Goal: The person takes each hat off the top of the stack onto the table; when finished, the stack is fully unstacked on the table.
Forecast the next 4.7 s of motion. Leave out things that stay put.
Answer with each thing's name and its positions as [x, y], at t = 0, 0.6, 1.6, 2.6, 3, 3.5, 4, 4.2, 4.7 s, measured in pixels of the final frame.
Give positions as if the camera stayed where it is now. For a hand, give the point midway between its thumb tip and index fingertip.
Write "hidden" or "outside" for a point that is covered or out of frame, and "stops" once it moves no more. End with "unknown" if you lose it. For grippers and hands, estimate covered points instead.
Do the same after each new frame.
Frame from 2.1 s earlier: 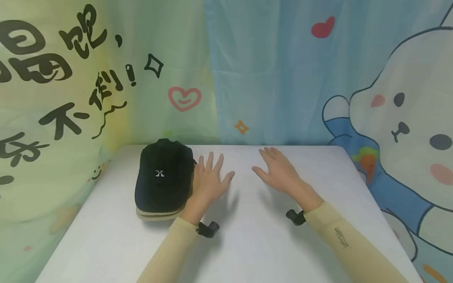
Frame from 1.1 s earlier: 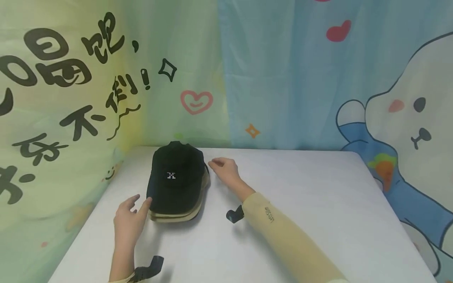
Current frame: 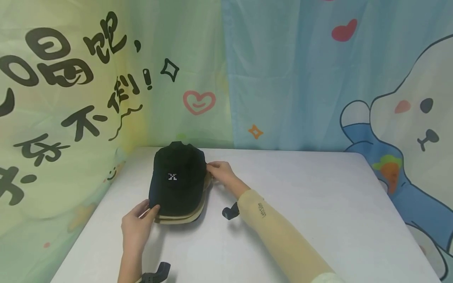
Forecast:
black cap with white X logo: [176, 178] [176, 179] [177, 176] [210, 153] [255, 151] [291, 164] [322, 179] [331, 185] [345, 192]
left hand: [161, 200] [163, 200] [164, 197] [194, 176] [236, 173] [269, 183] [297, 196] [308, 203] [322, 209]
right hand: [213, 164] [211, 165] [210, 162] [242, 138] [286, 136] [322, 148] [354, 162] [364, 168] [375, 176]

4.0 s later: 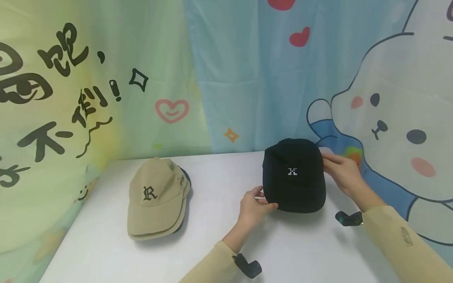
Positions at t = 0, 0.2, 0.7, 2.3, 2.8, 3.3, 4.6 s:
black cap with white X logo: [294, 175] [303, 179] [316, 184] [325, 192] stops
left hand: [274, 193] [284, 199] [298, 202] [310, 208] [309, 208] [298, 200] [185, 164]
right hand: [322, 156] [330, 160] [341, 167] [352, 177] [353, 178] unknown

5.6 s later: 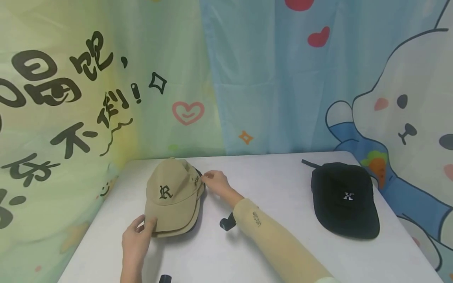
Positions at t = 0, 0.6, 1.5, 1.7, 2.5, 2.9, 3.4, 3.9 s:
right hand: [210, 175] [207, 178] [205, 180] [204, 179] [204, 178] [201, 174] [200, 175] [202, 171]

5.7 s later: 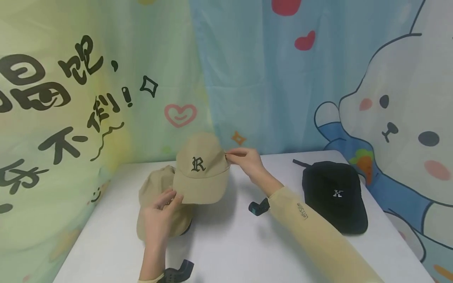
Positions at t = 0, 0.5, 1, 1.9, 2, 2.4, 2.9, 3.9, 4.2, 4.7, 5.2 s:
beige cap with black R logo: [201, 168] [234, 165] [265, 169] [277, 183] [277, 184] [278, 186] [278, 188] [277, 188] [277, 188] [280, 186] [280, 186]
left hand: [185, 191] [217, 188] [247, 194] [264, 205] [264, 207] [266, 209] [268, 211] [270, 212] [268, 211] [251, 199] [210, 185]
right hand: [232, 153] [264, 152] [291, 158] [303, 171] [303, 172] [303, 174] [304, 175] [305, 175] [306, 172] [294, 155] [250, 149]

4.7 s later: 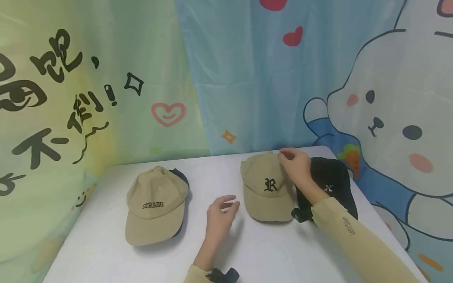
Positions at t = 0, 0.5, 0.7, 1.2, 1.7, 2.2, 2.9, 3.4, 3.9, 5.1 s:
beige cap with COLORADO lettering: [156, 205] [156, 205] [156, 205] [156, 205] [158, 204] [157, 204] [156, 205] [156, 205] [157, 205] [164, 188]
left hand: [242, 197] [200, 185] [180, 185] [136, 203] [143, 220] [138, 224] [139, 227] [138, 226] [138, 226] [144, 206]
right hand: [284, 152] [240, 147] [222, 151] [194, 174] [194, 183] [193, 184] [192, 183] [191, 182] [191, 181] [198, 162]

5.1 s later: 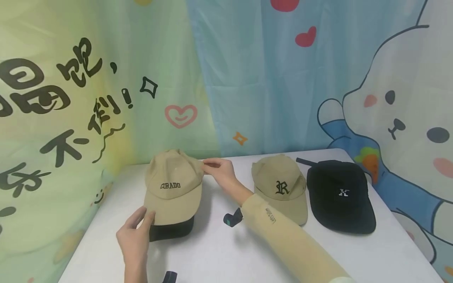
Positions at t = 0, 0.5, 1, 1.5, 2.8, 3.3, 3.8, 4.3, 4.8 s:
beige cap with COLORADO lettering: [173, 187] [192, 178] [210, 176] [219, 182] [225, 191] stops
left hand: [156, 205] [176, 195] [194, 193] [204, 198] [213, 207] [214, 209] stops
right hand: [209, 163] [228, 157] [244, 157] [252, 163] [256, 171] stops

